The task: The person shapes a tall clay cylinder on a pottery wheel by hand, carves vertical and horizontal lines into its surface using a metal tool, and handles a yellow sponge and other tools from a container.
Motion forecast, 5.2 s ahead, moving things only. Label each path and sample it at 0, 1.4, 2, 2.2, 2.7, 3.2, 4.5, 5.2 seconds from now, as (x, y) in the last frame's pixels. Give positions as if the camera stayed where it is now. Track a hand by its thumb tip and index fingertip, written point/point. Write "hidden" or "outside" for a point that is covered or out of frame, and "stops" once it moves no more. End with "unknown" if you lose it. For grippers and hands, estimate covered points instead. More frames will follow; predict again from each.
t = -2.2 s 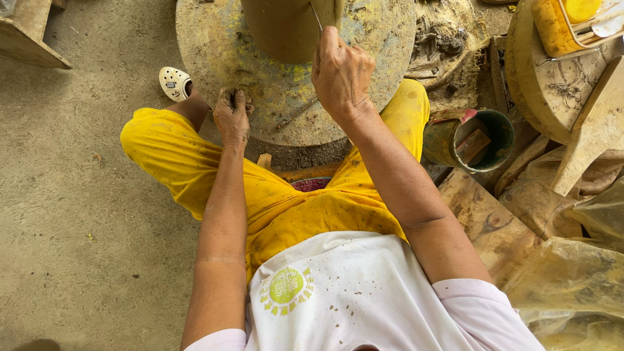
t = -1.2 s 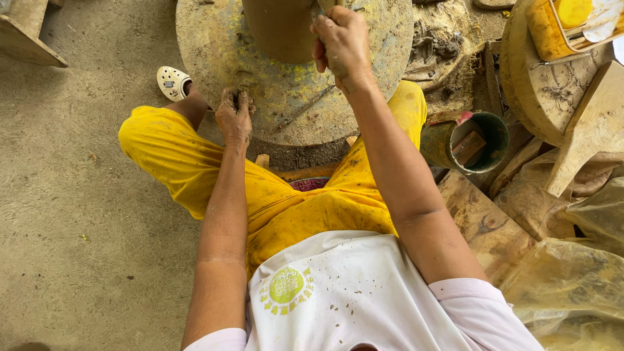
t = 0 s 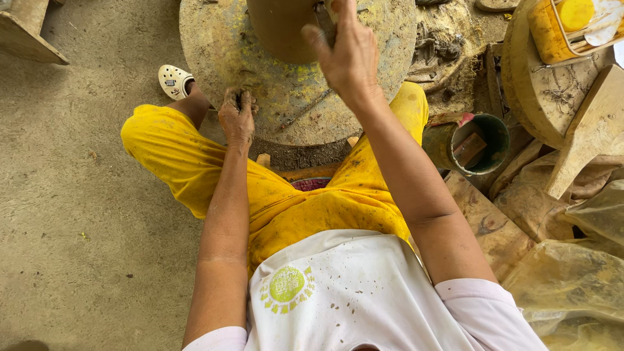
small metal carving knife: (325, 21) (388, 99) (331, 48) (329, 44) (327, 42) stops
left hand: (247, 92)/(248, 93) (241, 119)/(236, 119) (251, 91)/(254, 92) (253, 92)/(255, 94) (255, 92)/(256, 94) (256, 93)/(257, 95) (259, 99)/(256, 109) (258, 100)/(257, 109)
right hand: (325, 16)/(337, 13) (397, 105)/(397, 108) (334, 58)/(338, 68) (332, 56)/(336, 66) (330, 53)/(334, 64) (331, 53)/(334, 64) (329, 41)/(332, 49) (331, 39)/(328, 50)

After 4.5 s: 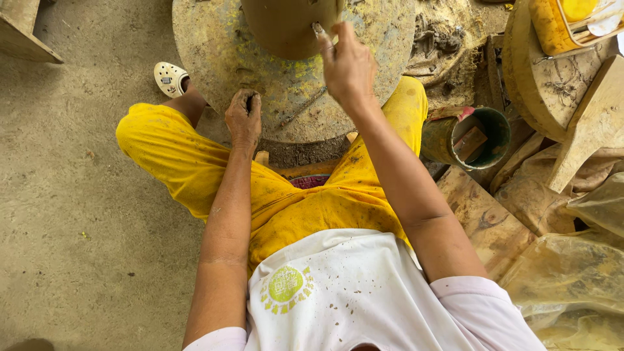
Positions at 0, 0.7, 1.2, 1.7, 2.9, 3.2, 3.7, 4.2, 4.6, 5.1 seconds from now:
small metal carving knife: (321, 34) (321, 36) (323, 38) (322, 129) (466, 170) (493, 166) (479, 164) (483, 150) (450, 155) (445, 158)
tall clay cylinder: (291, 26) (291, 26) (291, 26) (291, 26) (291, 26) (291, 26) (291, 26) (291, 26) (291, 26) (294, 10)
left hand: (256, 95)/(252, 105) (254, 96)/(254, 105) (258, 94)/(256, 94) (325, 143)/(320, 128) (286, 166)/(285, 161) (293, 169)/(289, 161) (292, 150)/(289, 109) (293, 149)/(294, 109) (315, 111)/(301, 68) (296, 72)/(300, 59)
right hand: (326, 35)/(329, 43) (329, 33)/(325, 45) (335, 49)/(331, 55) (340, 142)/(332, 137) (488, 172)/(482, 173) (506, 169)/(500, 169) (487, 170)/(485, 168) (476, 164)/(480, 156) (447, 161)/(449, 157) (442, 160)/(446, 157)

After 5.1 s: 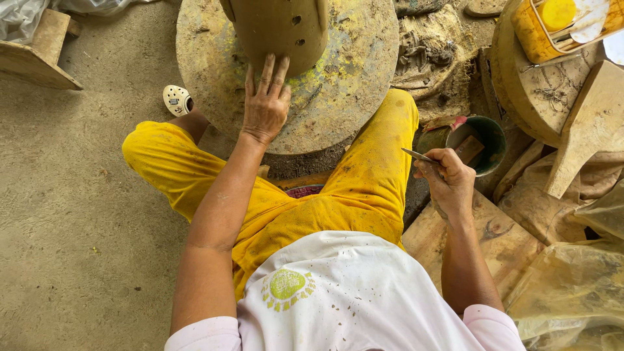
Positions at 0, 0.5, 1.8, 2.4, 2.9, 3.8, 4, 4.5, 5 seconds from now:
small metal carving knife: (422, 158) (426, 134) (285, 20) (288, 12) (291, 9) (283, 24) (282, 27) (300, 32) (299, 3)
tall clay cylinder: (280, 33) (276, 31) (268, 24) stops
left hand: (286, 88)/(288, 75) (268, 118)/(240, 96) (261, 98)/(234, 81) (266, 101)/(239, 87) stops
right hand: (419, 161)/(424, 157) (422, 142)/(419, 130) (286, 35)/(291, 39) (288, 28)/(291, 30) (288, 24)/(294, 28) (281, 37)/(289, 41) (281, 39)/(288, 45) (301, 41)/(302, 45) (305, 20)/(307, 15)

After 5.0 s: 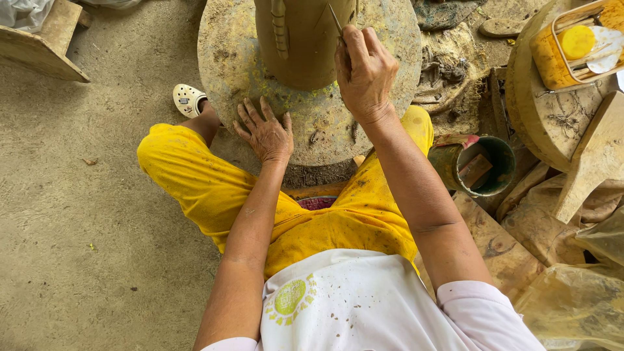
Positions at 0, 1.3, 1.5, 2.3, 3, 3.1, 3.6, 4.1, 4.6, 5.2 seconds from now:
small metal carving knife: (337, 23) (339, 23) (339, 27) (342, 34) (336, 33) (332, 30) (328, 27) (323, 25) (329, 25) (338, 24)
right hand: (342, 41)/(346, 36) (343, 43)/(347, 33) (344, 48)/(349, 38) (346, 52)/(351, 46) (341, 39)/(348, 25) (337, 37)/(345, 22) (332, 35)/(341, 18) (330, 34)/(339, 16) (338, 32)/(344, 14) (345, 29)/(352, 12)

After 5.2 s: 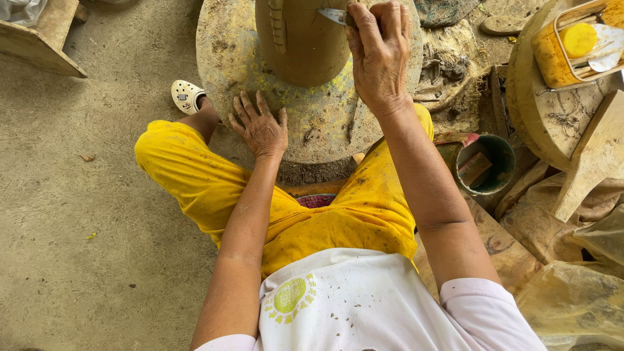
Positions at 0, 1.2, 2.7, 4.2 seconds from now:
small metal carving knife: (338, 17) (362, 8) (345, 23) (330, 38)
left hand: (283, 108)/(255, 92) (281, 107)/(254, 91) (284, 112)/(260, 95) (311, 119)/(288, 102)
right hand: (345, 22)/(352, 5) (377, 17)/outside (337, 40)/(346, 18) (323, 54)/(328, 39)

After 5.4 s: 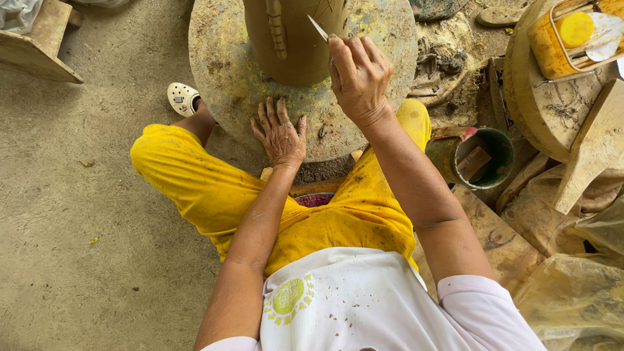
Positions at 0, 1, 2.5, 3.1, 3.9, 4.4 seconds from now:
small metal carving knife: (321, 31) (315, 25) (334, 30) (327, 55) (318, 67) (332, 61)
left hand: (303, 117)/(280, 98) (297, 114)/(273, 95) (290, 113)/(267, 94) (289, 111)/(266, 93) (297, 117)/(278, 97) (293, 113)/(271, 97)
right hand: (334, 48)/(334, 41) (328, 40)/(329, 33) (349, 36)/(348, 35) (335, 67)/(336, 67) (318, 79)/(323, 76) (335, 68)/(337, 68)

